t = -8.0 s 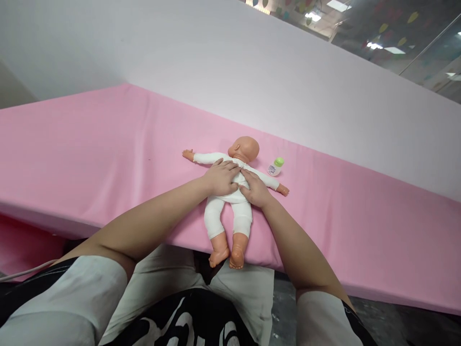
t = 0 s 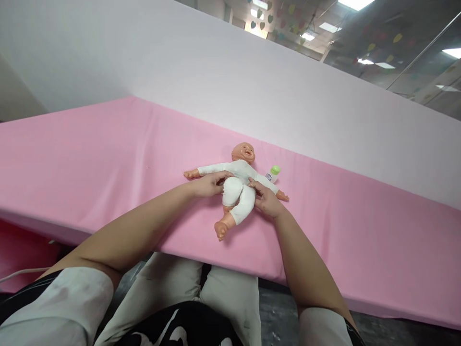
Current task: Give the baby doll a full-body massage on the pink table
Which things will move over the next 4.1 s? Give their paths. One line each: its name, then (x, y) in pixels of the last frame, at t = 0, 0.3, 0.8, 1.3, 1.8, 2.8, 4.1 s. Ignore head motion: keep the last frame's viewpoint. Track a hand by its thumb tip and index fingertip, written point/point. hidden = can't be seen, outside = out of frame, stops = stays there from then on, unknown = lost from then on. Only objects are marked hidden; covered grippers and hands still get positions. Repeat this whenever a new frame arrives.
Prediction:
baby doll with white cloth body: (240, 181) (236, 182) (232, 193) stops
left hand: (229, 189)/(234, 178) (225, 192)/(232, 188) (209, 201)/(221, 196) (246, 146)/(241, 144) (244, 158)/(241, 151) stops
right hand: (249, 200)/(245, 188) (248, 203)/(243, 191) (252, 194)/(248, 193) (253, 152)/(255, 151) (246, 159)/(251, 155) stops

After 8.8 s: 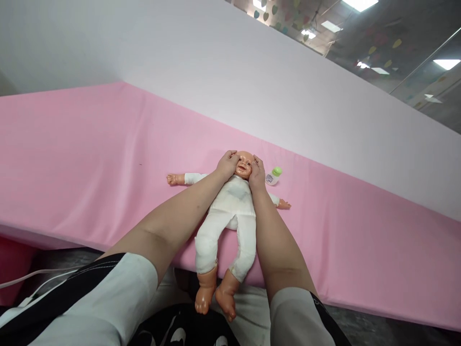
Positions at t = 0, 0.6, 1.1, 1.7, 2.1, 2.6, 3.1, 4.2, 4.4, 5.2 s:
left hand: (238, 155)/(238, 152) (242, 169)/(237, 156) (240, 169)/(235, 153) (236, 160)/(236, 155) (241, 168)/(239, 157) (235, 160)/(237, 155) (241, 167)/(236, 159) (236, 160)/(236, 157) stops
right hand: (253, 161)/(253, 155) (241, 170)/(255, 160) (240, 169)/(255, 159) (251, 166)/(253, 160) (241, 169)/(256, 159) (253, 165)/(254, 158) (243, 168)/(254, 159) (254, 164)/(253, 160) (248, 166)/(253, 160) (253, 164)/(251, 162)

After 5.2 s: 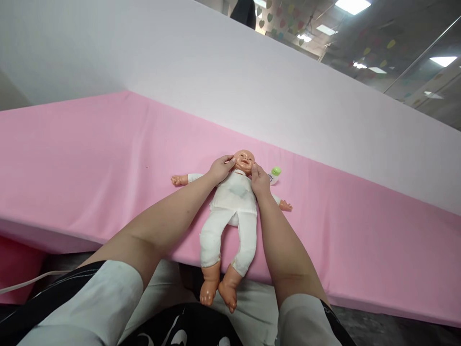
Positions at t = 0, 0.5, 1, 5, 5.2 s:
left hand: (238, 160)/(237, 158) (239, 165)/(235, 157) (240, 165)/(237, 158) (276, 158)/(273, 168) (273, 158)/(271, 168)
right hand: (252, 165)/(250, 163) (248, 167)/(252, 162) (243, 168)/(248, 167) (271, 182)/(276, 167) (268, 183)/(276, 167)

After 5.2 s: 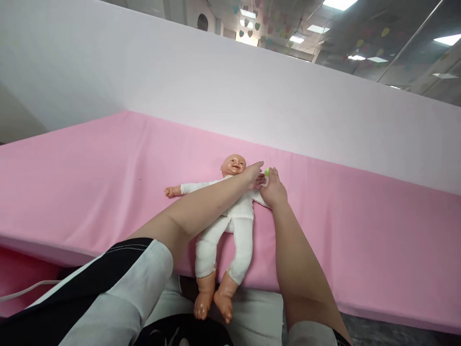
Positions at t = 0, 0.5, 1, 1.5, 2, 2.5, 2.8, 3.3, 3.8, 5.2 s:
left hand: (266, 161)/(265, 171) (222, 161)/(238, 167) (214, 159)/(238, 164) (206, 152)/(229, 158) (222, 163)/(245, 170) (207, 154)/(228, 159) (218, 161)/(240, 167) (233, 188)/(236, 188) (225, 186)/(230, 182) (239, 222)/(250, 206)
right hand: (264, 186)/(270, 169) (216, 200)/(220, 171) (201, 220)/(212, 178) (208, 213)/(213, 182) (213, 204)/(221, 175) (203, 227)/(206, 187) (208, 215)/(213, 180) (245, 186)/(243, 188) (231, 198)/(228, 186) (247, 193)/(250, 194)

